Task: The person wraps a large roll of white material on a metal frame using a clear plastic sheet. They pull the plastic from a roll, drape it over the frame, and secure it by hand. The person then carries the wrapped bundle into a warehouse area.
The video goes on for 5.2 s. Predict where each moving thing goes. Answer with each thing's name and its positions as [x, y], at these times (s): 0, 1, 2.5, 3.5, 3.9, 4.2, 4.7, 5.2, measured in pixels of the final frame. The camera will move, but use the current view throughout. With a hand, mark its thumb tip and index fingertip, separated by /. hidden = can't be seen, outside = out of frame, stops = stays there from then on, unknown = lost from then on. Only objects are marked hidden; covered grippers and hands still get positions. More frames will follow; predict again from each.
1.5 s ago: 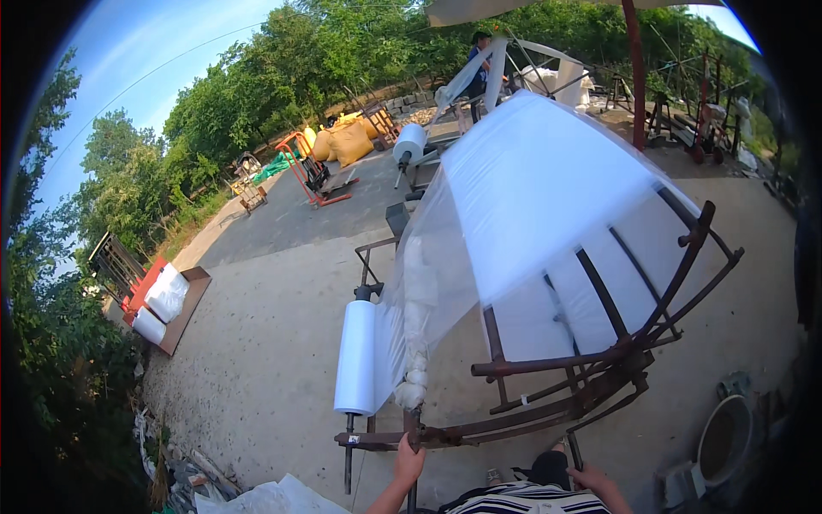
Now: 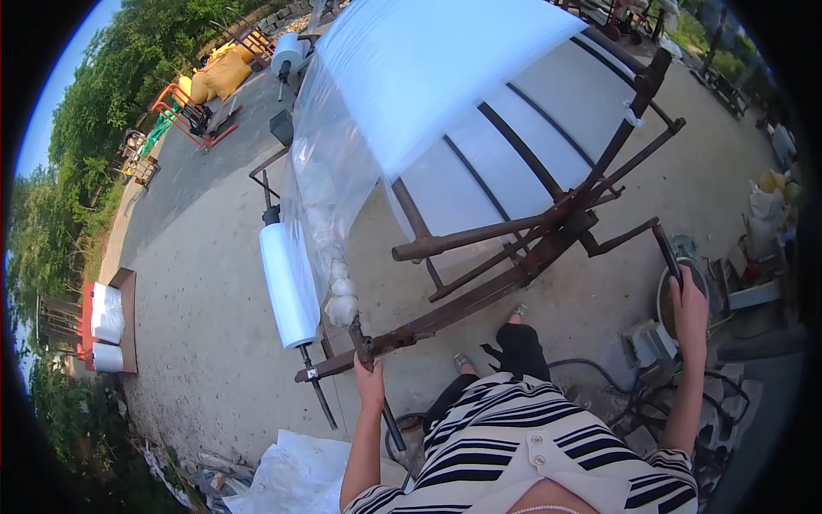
metal winding reel with hand crank: [495, 135] [493, 118] [489, 106] [495, 101] [502, 114] [505, 115] [488, 112] [476, 98]
clear plastic sheet: [327, 193] [327, 193] [292, 154] [305, 149] [325, 218] [312, 205] [308, 224] [319, 252]
left hand: [380, 363]/[360, 351] [383, 354]/[357, 344] [336, 174]/[324, 166] [329, 138]/[324, 139] [382, 213]/[385, 221] [312, 238]/[310, 237] [331, 260]/[329, 263] [358, 280]/[351, 274]
right hand: [674, 280]/[680, 276] [559, 351]/[563, 357] [559, 348]/[562, 353] [691, 260]/[694, 262] [698, 261]/[701, 267] [690, 249]/[697, 256] [686, 249]/[695, 248] [430, 352]/[437, 332]

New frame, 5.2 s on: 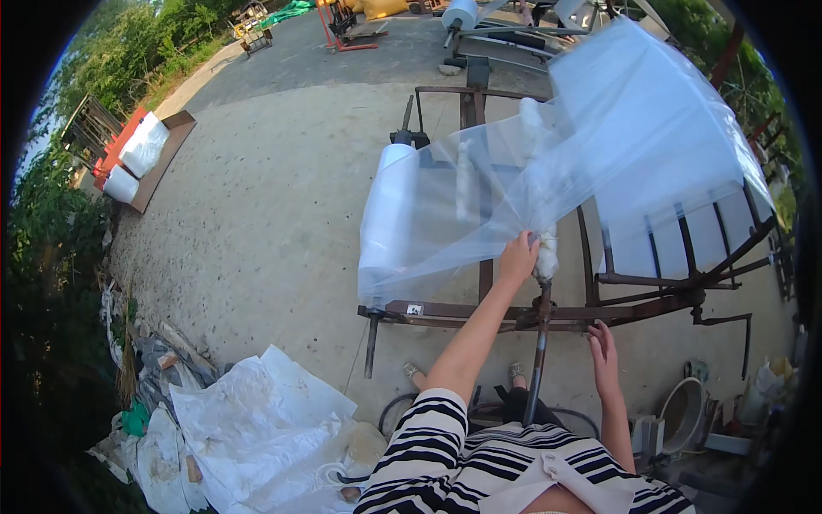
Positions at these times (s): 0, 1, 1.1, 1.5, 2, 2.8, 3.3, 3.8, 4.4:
clear plastic sheet: [495, 199] [470, 185] [470, 185] [470, 185] [473, 170] [498, 149] [503, 146] [499, 115] [510, 194]
left hand: [538, 246]/[528, 236] [293, 384]/[295, 383] [287, 378]/[290, 377] [269, 325]/[274, 323] [273, 231]/[278, 230] [483, 140]/[478, 145] [501, 131]/[500, 134] [478, 66]/[476, 72] [476, 80]/[474, 90]
right hand: [596, 340]/[599, 326] [498, 317]/[508, 311] [482, 300]/[491, 299] [508, 251]/[514, 257] [504, 196]/[506, 196] [516, 145]/[515, 146] [505, 128]/[498, 135] [513, 121]/[510, 128] [536, 343]/[542, 349]

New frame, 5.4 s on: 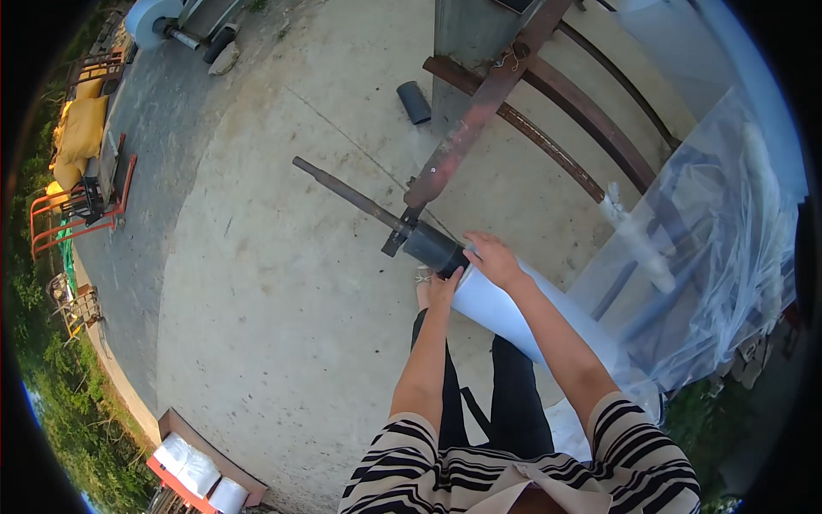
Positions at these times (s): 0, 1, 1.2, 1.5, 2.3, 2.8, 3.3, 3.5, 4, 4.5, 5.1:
metal winding reel with hand crank: [694, 51] [694, 51] [694, 51] [694, 51] [694, 51] hidden hidden hidden hidden hidden [734, 52]
clear plastic sheet: [700, 244] [700, 244] [700, 244] [700, 244] [713, 224] [696, 226] [714, 223] [719, 225] [718, 215] [726, 227] [728, 243]
roll of white plastic film: [539, 321] [561, 337] [571, 341] stops
left hand: [458, 266]/[450, 264] [425, 366]/[422, 356] [444, 372]/[444, 357] [605, 403]/[616, 387] [765, 255]/[774, 236] [751, 258]/[757, 243] [756, 259]/[765, 245] [758, 261]/[770, 247] [759, 269]/[772, 263] [765, 271]/[774, 263] [763, 287]/[777, 294]
right hand: [466, 253]/[469, 237] [526, 342]/[537, 319] [578, 418]/[586, 407] [615, 472]/[617, 465] unknown

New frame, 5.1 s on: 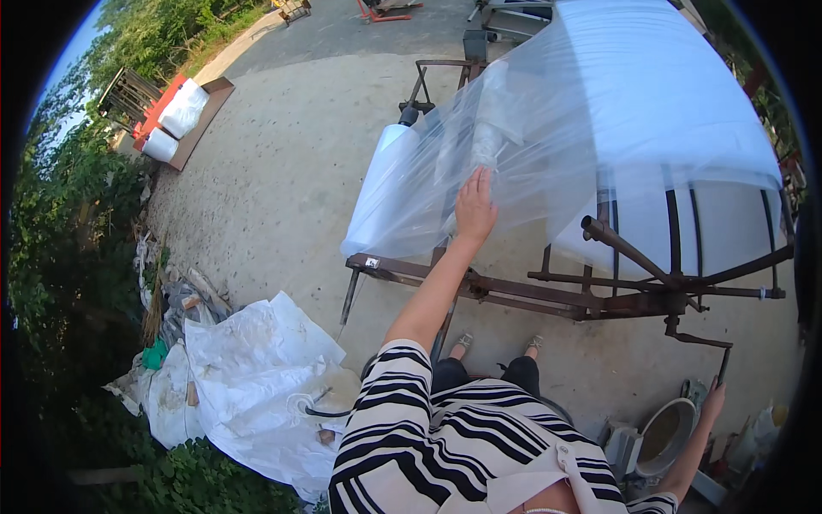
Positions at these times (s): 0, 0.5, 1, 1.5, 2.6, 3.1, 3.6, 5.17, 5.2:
metal winding reel with hand crank: [661, 167] [641, 158] [630, 148] [653, 148] [672, 162] [661, 174] [647, 168] [642, 163] [644, 160]
clear plastic sheet: [488, 161] [483, 153] [475, 149] [486, 143] [498, 154] [492, 144] [492, 132] [475, 143] [481, 140]
left hand: [492, 204]/[487, 171] [489, 199]/[481, 171] [486, 197]/[476, 172] [496, 197]/[487, 171] [489, 200]/[483, 176] [489, 205]/[482, 177] [478, 202]/[467, 176] stops
right hand: [717, 376]/[718, 386] [693, 370]/[694, 379] [646, 360]/[644, 375] [600, 360]/[601, 374] [714, 395]/[722, 400] [721, 394]/[725, 398] [657, 374]/[655, 384] [629, 370]/[630, 376] [618, 368]/[619, 374]

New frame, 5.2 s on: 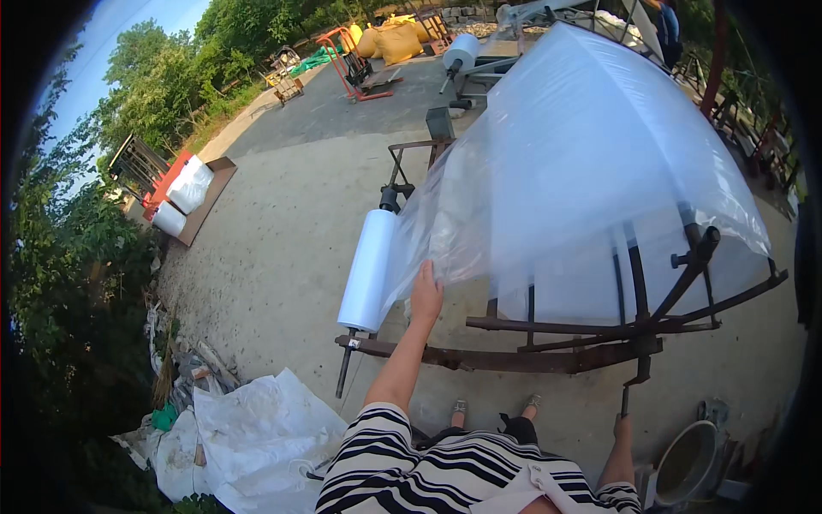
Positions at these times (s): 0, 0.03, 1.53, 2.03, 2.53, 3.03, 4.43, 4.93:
metal winding reel with hand crank: [616, 206] [619, 202] [631, 207] [625, 203] [635, 205] [632, 204] [626, 206] [636, 209]
clear plastic sheet: [443, 225] [447, 222] [465, 213] [458, 214] [465, 215] [459, 212] [463, 205] [470, 202]
right hand: [622, 414]/[625, 420] [610, 415]/[613, 420] [596, 421]/[599, 423] [604, 442]/[607, 451] [706, 411]/[713, 412] [581, 422]/[584, 422] [554, 426]/[557, 434] [705, 424]/[714, 420]

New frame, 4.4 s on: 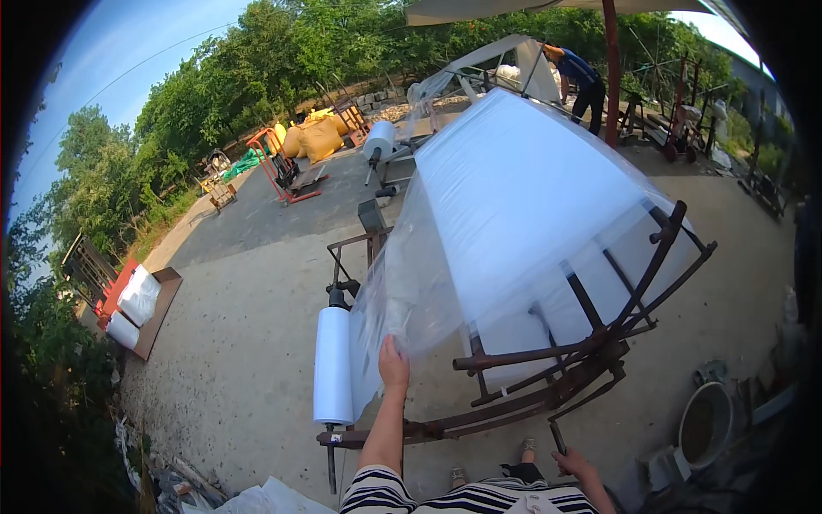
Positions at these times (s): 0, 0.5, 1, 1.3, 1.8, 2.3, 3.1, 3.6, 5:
right hand: [553, 455]/[559, 461] [695, 382]/[702, 374] [622, 415]/[628, 417] [556, 448]/[559, 455] [685, 387]/[692, 382] [650, 395]/[657, 395] [627, 434]/[631, 432] [684, 376]/[691, 374] [679, 380]/[687, 381]

